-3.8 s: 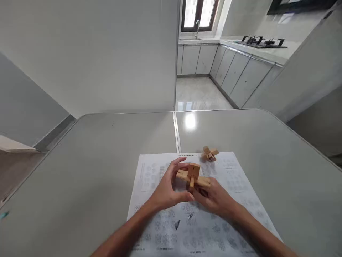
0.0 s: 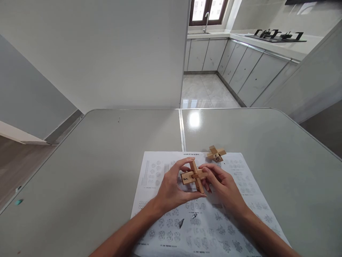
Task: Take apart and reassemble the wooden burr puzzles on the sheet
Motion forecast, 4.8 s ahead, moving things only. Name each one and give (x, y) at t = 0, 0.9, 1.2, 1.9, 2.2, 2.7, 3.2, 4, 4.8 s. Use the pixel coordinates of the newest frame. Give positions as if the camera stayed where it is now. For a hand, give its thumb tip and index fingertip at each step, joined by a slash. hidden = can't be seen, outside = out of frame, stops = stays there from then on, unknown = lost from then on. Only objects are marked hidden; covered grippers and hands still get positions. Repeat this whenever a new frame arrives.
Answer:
flat notched wooden piece marked 1: (196, 174) (197, 175) (196, 175) (197, 175) (196, 174) (194, 167) (194, 172) stops
left hand: (207, 201)/(194, 161) (207, 199)/(194, 161) (207, 199)/(194, 160) (208, 199)/(194, 161) (208, 199)/(194, 160) (200, 189)/(191, 159) (195, 182)/(194, 163) (200, 190)/(193, 164) (200, 186)/(198, 166)
right hand: (203, 168)/(198, 170) (205, 168)/(200, 170) (204, 168)/(200, 171) (204, 168)/(200, 171) (205, 168)/(200, 170) (206, 174)/(203, 172) (204, 180)/(200, 178) (203, 182)/(203, 178) (203, 178)/(202, 174)

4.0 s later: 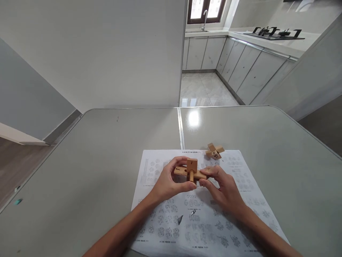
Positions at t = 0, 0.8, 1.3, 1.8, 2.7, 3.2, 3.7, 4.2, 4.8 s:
flat notched wooden piece marked 1: (192, 168) (192, 167) (186, 171) (168, 153) (164, 157) (161, 160) stops
flat slotted wooden piece marked 2: (191, 177) (192, 175) (196, 163) (198, 163) (197, 165) (194, 168) (199, 176) (208, 176) (210, 177)
flat notched wooden piece marked 3: (190, 173) (188, 171) (200, 162) (192, 163) (193, 164) (195, 166) (195, 173) (195, 170) (195, 170)
left hand: (198, 187)/(192, 161) (199, 183)/(196, 164) (188, 165)/(190, 165) (171, 152)/(171, 151) (172, 153)/(173, 153) (184, 161)/(186, 163) (186, 165)/(189, 168) stops
right hand: (201, 179)/(202, 176) (201, 175)/(200, 171) (203, 167)/(205, 164) (206, 163)/(208, 166) (205, 164)/(206, 163) (204, 168)/(196, 160) (211, 176)/(192, 164) (209, 172)/(202, 167) (211, 171)/(204, 166)

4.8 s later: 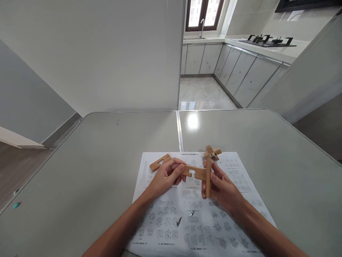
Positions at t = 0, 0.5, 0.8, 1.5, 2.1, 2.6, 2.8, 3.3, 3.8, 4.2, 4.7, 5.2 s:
flat notched wooden piece marked 1: (160, 162) (160, 162) (160, 162) (160, 162) (160, 162) (160, 162) (160, 162) (160, 162) (160, 162) (164, 159) (168, 157) (163, 154)
flat slotted wooden piece marked 2: (208, 178) (211, 179) (209, 177) (225, 173) (204, 172) (200, 179) (197, 179) (196, 178) (187, 179) (180, 174) (174, 170) (167, 167)
flat notched wooden piece marked 3: (194, 172) (196, 174) (195, 172) (189, 166) (187, 170) (187, 173) (181, 172) (183, 167) (181, 178) (176, 165) (171, 163) (165, 160)
left hand: (184, 165)/(186, 169) (186, 167)/(187, 171) (185, 166)/(186, 170) (179, 161)/(179, 166) (181, 172)/(183, 169) (187, 179)/(184, 174) (185, 179)/(184, 173) (184, 176)/(185, 173) (196, 192)/(193, 168) (182, 182)/(186, 160) (177, 176)/(174, 151) (170, 171)/(170, 149)
right hand: (209, 173)/(202, 168) (213, 174)/(204, 170) (210, 172)/(204, 168) (225, 166)/(217, 165) (202, 167)/(202, 168) (197, 171)/(198, 167) (197, 170)/(199, 168) (197, 170)/(196, 165) (195, 177)/(190, 171) stops

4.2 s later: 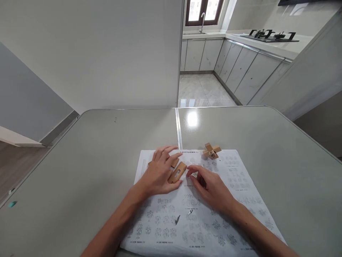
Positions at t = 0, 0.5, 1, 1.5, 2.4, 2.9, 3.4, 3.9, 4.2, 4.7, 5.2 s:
flat notched wooden piece marked 1: (162, 158) (166, 155) (161, 153) (153, 154) stops
flat slotted wooden piece marked 2: (178, 173) (172, 168) (165, 165) (159, 167) stops
flat notched wooden piece marked 3: (174, 163) (169, 161) (163, 158) (159, 160) stops
pale chunky wooden burr puzzle: (212, 151) (212, 151) (212, 151) (212, 151) (209, 151) (194, 160) (187, 173) (186, 174) (186, 176) (186, 180) (185, 181)
left hand: (181, 180)/(185, 158) (176, 174)/(173, 149) (168, 169)/(168, 148) (186, 183)/(189, 184) (187, 185)/(189, 188) (189, 180)/(186, 172) (195, 190)/(191, 164) (195, 190)/(184, 170) (194, 190)/(184, 174) (191, 185)/(181, 181) (190, 186)/(182, 182)
right hand: (193, 177)/(187, 174) (193, 176)/(187, 172) (194, 176)/(188, 171) (199, 168)/(198, 159) (206, 157)/(207, 151) (200, 165)/(199, 165) (197, 181)/(197, 182) (194, 178)/(191, 175) (196, 180)/(192, 178) (197, 180)/(190, 176) (196, 182)/(189, 175)

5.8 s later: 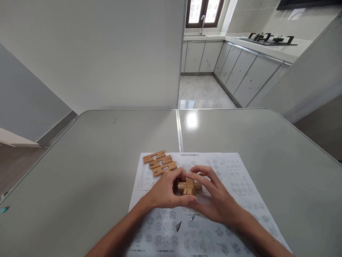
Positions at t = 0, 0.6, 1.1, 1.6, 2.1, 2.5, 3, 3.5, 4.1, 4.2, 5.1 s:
pale chunky wooden burr puzzle: (189, 187) (185, 180) (185, 173) (188, 176) (194, 183) (198, 180) (198, 180) (198, 178) (191, 185) (187, 187) (139, 171)
left hand: (198, 201)/(188, 186) (193, 188)/(183, 178) (194, 187)/(182, 166) (196, 188)/(184, 164) (197, 191)/(186, 166) (194, 187)/(186, 165) (194, 189)/(189, 167) (198, 196)/(193, 164) (196, 200)/(194, 168) (193, 201)/(190, 169) (148, 174)/(140, 159)
right hand: (190, 199)/(187, 174) (197, 191)/(203, 168) (191, 181)/(196, 165) (200, 174)/(197, 163) (201, 177)/(197, 178) (213, 160)/(213, 169) (204, 164)/(201, 166) (203, 167)/(196, 165) (200, 173)/(192, 169) (199, 173)/(193, 169) (200, 175)/(194, 172)

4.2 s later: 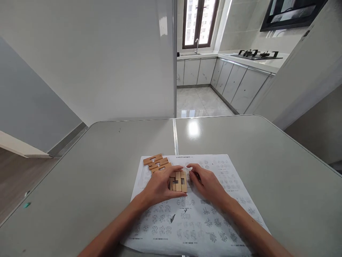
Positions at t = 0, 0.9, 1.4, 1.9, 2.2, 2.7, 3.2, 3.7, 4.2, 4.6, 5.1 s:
flat notched wooden piece marked 1: (153, 158) (153, 158) (153, 158) (153, 158) (153, 158) (153, 158) (159, 158) (159, 158) (160, 160) (161, 165) (161, 166)
pale chunky wooden burr puzzle: (178, 181) (139, 170) (139, 169) (140, 170) (140, 170) (137, 169) (134, 167) stops
left hand: (185, 197)/(183, 169) (147, 174)/(141, 161) (147, 174)/(140, 161) (148, 176)/(141, 160) (147, 170)/(141, 159) (161, 176)/(158, 158) (162, 173)/(160, 156) (163, 174)/(161, 156) (162, 174)/(162, 159) stops

